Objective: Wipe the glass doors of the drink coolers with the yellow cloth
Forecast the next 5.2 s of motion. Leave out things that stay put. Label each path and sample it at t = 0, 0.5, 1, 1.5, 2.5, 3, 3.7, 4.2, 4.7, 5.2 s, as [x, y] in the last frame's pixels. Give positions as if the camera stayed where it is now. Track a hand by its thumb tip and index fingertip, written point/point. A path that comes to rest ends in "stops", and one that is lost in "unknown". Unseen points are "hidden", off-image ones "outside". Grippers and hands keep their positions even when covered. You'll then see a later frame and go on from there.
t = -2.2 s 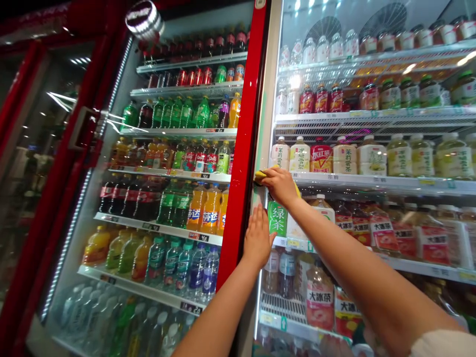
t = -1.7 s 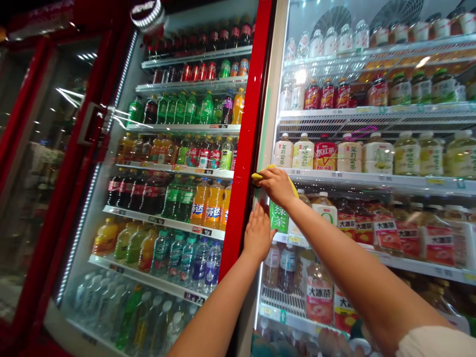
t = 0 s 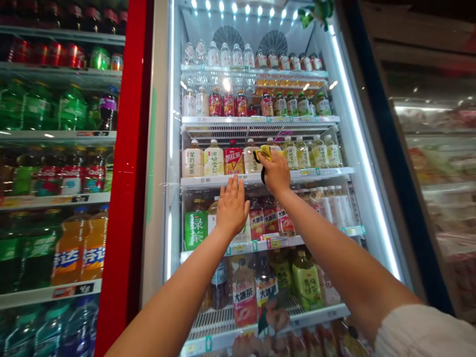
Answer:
yellow cleaning cloth: [266, 157] [300, 158] [318, 163] [340, 164] [362, 161] [375, 159] [376, 159] [371, 152] [364, 144] [356, 136]
left hand: [247, 201]/[242, 180] [279, 197]/[277, 177] [293, 190]/[293, 171] [314, 193]/[315, 174] [331, 195]/[330, 176] [332, 196]/[331, 178] [339, 185]/[340, 163] [330, 179]/[339, 156] [325, 171]/[333, 155] [313, 161]/[317, 147]
right hand: [266, 166]/[257, 155] [298, 167]/[288, 153] [318, 171]/[310, 157] [342, 169]/[334, 157] [365, 165]/[356, 154] [370, 164]/[365, 155] [368, 163]/[365, 152] [368, 158]/[358, 147] unknown

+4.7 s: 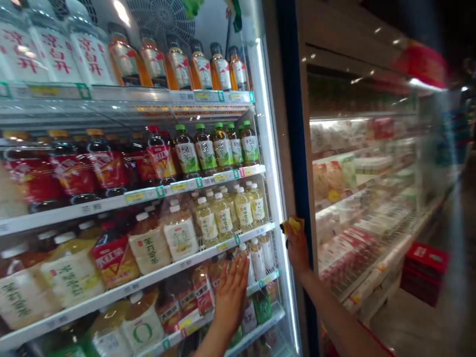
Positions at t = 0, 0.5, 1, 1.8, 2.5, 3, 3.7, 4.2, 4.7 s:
yellow cleaning cloth: [284, 231] [278, 226] [264, 228] [229, 268] [184, 271] [156, 291] [129, 316] [76, 332] [11, 343]
left hand: [240, 286]/[251, 262] [225, 288]/[233, 258] [194, 304]/[207, 266] [162, 341]/[164, 295] outside/[116, 311] outside/[96, 323] outside outside outside

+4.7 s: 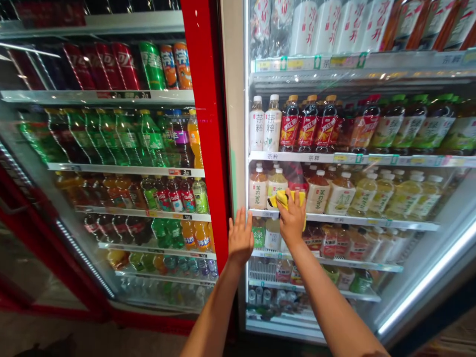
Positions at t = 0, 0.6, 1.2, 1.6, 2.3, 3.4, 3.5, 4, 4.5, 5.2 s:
yellow cleaning cloth: [287, 201] [263, 201] [256, 206] [257, 197] [270, 181] [338, 197] [333, 201] [353, 198] [374, 195] [445, 185]
left hand: [249, 232]/[251, 211] [242, 237]/[244, 215] [232, 226]/[228, 204] [231, 221]/[226, 200] [245, 216]/[242, 196] [290, 206]/[295, 186] [294, 206]/[298, 186] [317, 205]/[326, 185] [334, 208]/[348, 187] [364, 210]/[381, 186]
right hand: [282, 213]/[272, 203] [254, 210]/[248, 209] [243, 208]/[240, 207] [247, 203]/[242, 201] [267, 195]/[256, 187] [329, 206]/[327, 189] [329, 209]/[326, 193] [350, 206]/[348, 190] [370, 204]/[368, 187] [430, 194]/[434, 178]

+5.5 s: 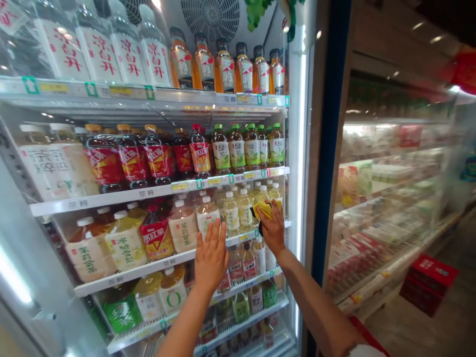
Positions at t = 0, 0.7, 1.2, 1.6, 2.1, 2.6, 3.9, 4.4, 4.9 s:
yellow cleaning cloth: [266, 211] [308, 204] [305, 198] [303, 201] [295, 197] [277, 195] [217, 214] [197, 210] [179, 216]
left hand: [225, 247]/[225, 225] [252, 235]/[256, 213] [258, 230]/[264, 209] [259, 228]/[264, 207] [252, 217]/[254, 196] [241, 219]/[240, 198] [192, 234]/[177, 210] [163, 238]/[146, 215] [130, 252]/[111, 227]
right hand: [267, 218]/[257, 208] [303, 208]/[302, 196] [304, 202]/[299, 191] [301, 203]/[294, 194] [293, 201]/[285, 193] [274, 202]/[265, 194] [218, 220]/[203, 211] [197, 223]/[177, 212] [176, 226]/[156, 219]

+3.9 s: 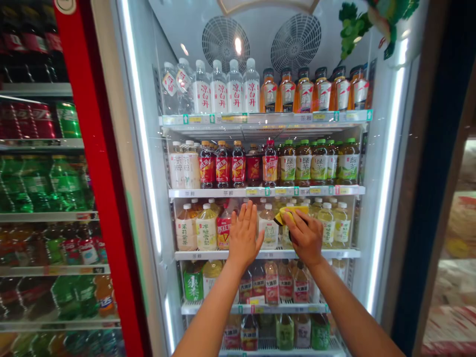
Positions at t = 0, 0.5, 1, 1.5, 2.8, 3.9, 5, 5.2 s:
yellow cleaning cloth: [292, 215] [274, 208] [260, 210] [237, 211] [173, 215] [143, 191] [194, 180] [185, 178]
left hand: [263, 228]/[256, 204] [242, 225]/[237, 204] [221, 229]/[216, 208] [203, 234]/[195, 212] [158, 242]/[145, 221] [148, 248]/[140, 227] [163, 202]/[153, 180] [170, 198]/[160, 176]
right hand: [289, 221]/[281, 209] [272, 219]/[260, 206] [255, 218]/[244, 208] [231, 221]/[221, 211] [174, 222]/[161, 211] [130, 198]/[125, 195] [196, 186]/[186, 169] [194, 189]/[179, 175]

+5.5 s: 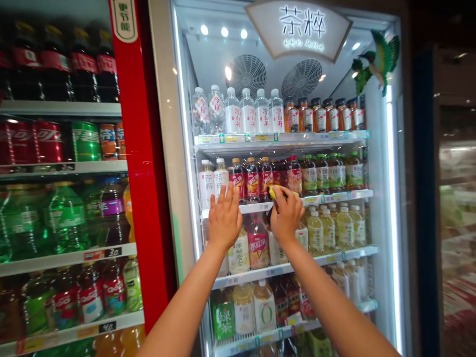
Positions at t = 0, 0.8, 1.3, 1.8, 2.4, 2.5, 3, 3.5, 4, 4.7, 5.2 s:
yellow cleaning cloth: [276, 194] [315, 169] [346, 170] [371, 173] [384, 181] [379, 175] [387, 158] [396, 131] [394, 127] [374, 147] [362, 145]
left hand: [236, 210]/[239, 186] [271, 199]/[278, 175] [295, 197]/[303, 174] [317, 195]/[326, 174] [345, 193]/[361, 172] [347, 192]/[365, 172] [355, 190]/[375, 169] [360, 177]/[379, 156] [360, 170]/[376, 150] [342, 164]/[350, 145] [328, 164]/[331, 146]
right hand: [275, 201]/[269, 184] [316, 178]/[310, 164] [344, 176]/[341, 162] [369, 180]/[369, 166] [383, 188]/[386, 172] [379, 184]/[378, 169] [391, 168]/[385, 154] [396, 142]/[391, 129] [392, 136]/[389, 124] [374, 153]/[364, 145] [359, 151]/[352, 145]

